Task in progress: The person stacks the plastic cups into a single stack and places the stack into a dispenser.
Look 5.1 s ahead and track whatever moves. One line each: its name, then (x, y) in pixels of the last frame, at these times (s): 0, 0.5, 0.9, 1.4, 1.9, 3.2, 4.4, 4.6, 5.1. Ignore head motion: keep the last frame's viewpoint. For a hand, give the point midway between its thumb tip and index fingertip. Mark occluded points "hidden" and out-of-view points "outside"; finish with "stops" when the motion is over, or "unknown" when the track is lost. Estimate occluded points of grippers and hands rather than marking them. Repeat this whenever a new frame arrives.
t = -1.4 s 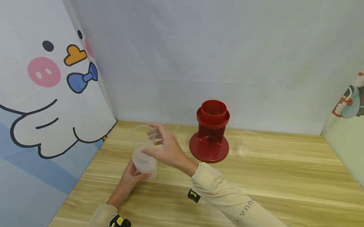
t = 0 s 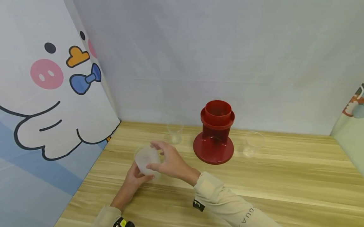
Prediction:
right hand: (148, 150) (149, 153) (152, 151) (162, 144) (172, 138) (175, 126) (172, 126) (174, 126) (176, 125)

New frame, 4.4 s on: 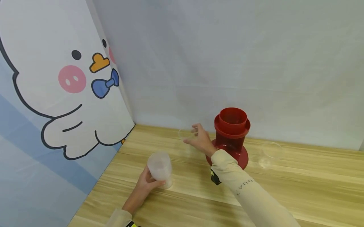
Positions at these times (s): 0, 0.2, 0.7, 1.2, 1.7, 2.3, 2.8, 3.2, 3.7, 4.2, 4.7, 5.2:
clear plastic cup: (188, 139) (189, 139) (193, 140) (193, 140) (194, 142) (191, 146) (185, 147) (177, 146) (167, 145) (158, 145) (155, 148) (157, 156)
right hand: (185, 132) (187, 132) (190, 131) (190, 133) (192, 135) (188, 140) (184, 139) (177, 138) (169, 136) (161, 137) (157, 140) (157, 147)

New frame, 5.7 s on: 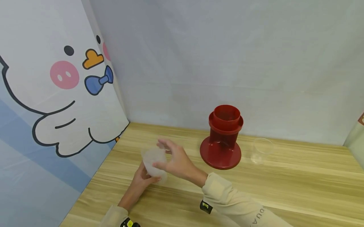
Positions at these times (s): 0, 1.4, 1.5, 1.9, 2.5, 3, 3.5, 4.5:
right hand: (155, 149) (168, 155) (171, 156) (183, 158) (201, 162) (215, 159) (226, 159) (246, 161)

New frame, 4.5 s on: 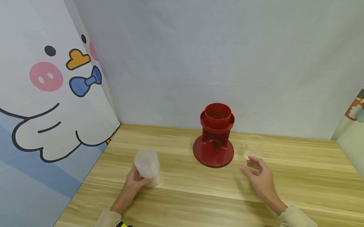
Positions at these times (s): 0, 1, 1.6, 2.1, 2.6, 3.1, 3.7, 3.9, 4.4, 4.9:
clear plastic cup: (253, 147) (253, 147) (253, 147) (254, 148) (256, 154) (251, 157) (247, 158) (245, 158) (239, 157) (234, 157)
right hand: (238, 159) (249, 147) (248, 143) (248, 145) (248, 150) (245, 151) (241, 151) (239, 151) (234, 152) (229, 152)

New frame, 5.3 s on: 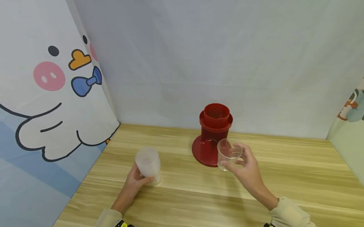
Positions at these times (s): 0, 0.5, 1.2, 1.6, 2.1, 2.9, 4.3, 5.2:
clear plastic cup: (229, 154) (218, 152) (208, 149) (202, 148) (193, 145) (173, 142) (146, 146) (149, 159)
right hand: (223, 151) (213, 150) (204, 148) (197, 144) (190, 141) (172, 136) (146, 141) (149, 151)

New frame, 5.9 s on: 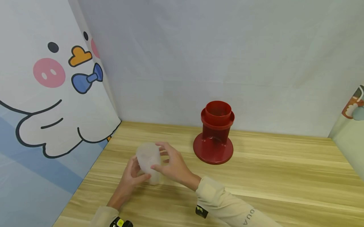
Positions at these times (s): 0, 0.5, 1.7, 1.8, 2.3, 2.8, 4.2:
stack of translucent plastic cups: (150, 162) (153, 161) (170, 158) (172, 158) (178, 153) (184, 144) (210, 102)
left hand: (148, 161) (150, 160) (166, 154) (168, 154) (173, 149) (179, 140) (201, 101)
right hand: (153, 152) (156, 151) (175, 147) (176, 147) (182, 143) (188, 134) (217, 93)

